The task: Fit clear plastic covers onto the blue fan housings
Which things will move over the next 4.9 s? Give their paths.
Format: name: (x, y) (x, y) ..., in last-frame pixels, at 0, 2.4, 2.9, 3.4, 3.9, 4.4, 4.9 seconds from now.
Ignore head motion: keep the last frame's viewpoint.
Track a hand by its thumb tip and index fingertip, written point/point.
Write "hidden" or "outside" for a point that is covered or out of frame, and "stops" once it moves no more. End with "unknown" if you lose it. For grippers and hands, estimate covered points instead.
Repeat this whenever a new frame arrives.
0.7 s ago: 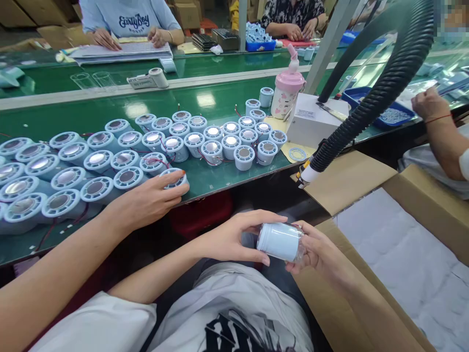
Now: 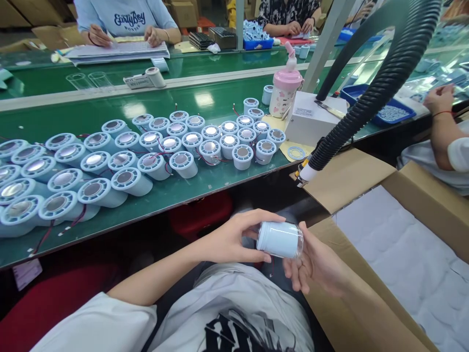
white packing sheet: (409, 259) hidden outside stops
thin translucent plastic film: hidden (384, 246) (376, 241) (365, 230) (367, 225) (366, 240) (379, 234)

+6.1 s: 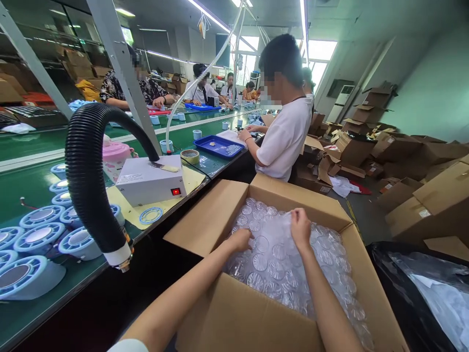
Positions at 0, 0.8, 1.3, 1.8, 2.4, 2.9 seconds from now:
left hand: (256, 242)/(255, 240) (254, 239)/(253, 235) (253, 222)/(252, 222) (253, 222)/(252, 221) (253, 233)/(247, 234) (270, 268)/(268, 261)
right hand: (290, 210)/(292, 209) (283, 231)/(286, 232) (285, 234)/(289, 235) (284, 233)/(286, 233) (299, 218)/(301, 219) (287, 239)/(289, 240)

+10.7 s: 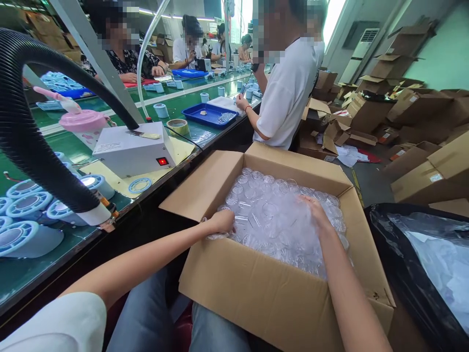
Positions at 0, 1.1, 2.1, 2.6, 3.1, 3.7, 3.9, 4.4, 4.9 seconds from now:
thin translucent plastic film: (277, 218) (276, 216) (265, 217) (270, 217) (263, 217) (263, 217) (261, 217) (266, 216) (270, 218)
left hand: (236, 226)/(233, 222) (245, 240)/(248, 234) (240, 201)/(241, 198) (232, 236)/(231, 224) (239, 210)/(237, 216) (250, 212)/(243, 214) (249, 212)/(241, 213) (242, 221)/(241, 218) (243, 196)/(242, 205)
right hand: (290, 199)/(290, 204) (298, 194)/(299, 200) (278, 233)/(281, 234) (283, 235)/(287, 236) (278, 235)/(282, 238) (270, 231)/(270, 229) (269, 233)/(268, 229) (267, 227)/(267, 228) (302, 202)/(308, 210)

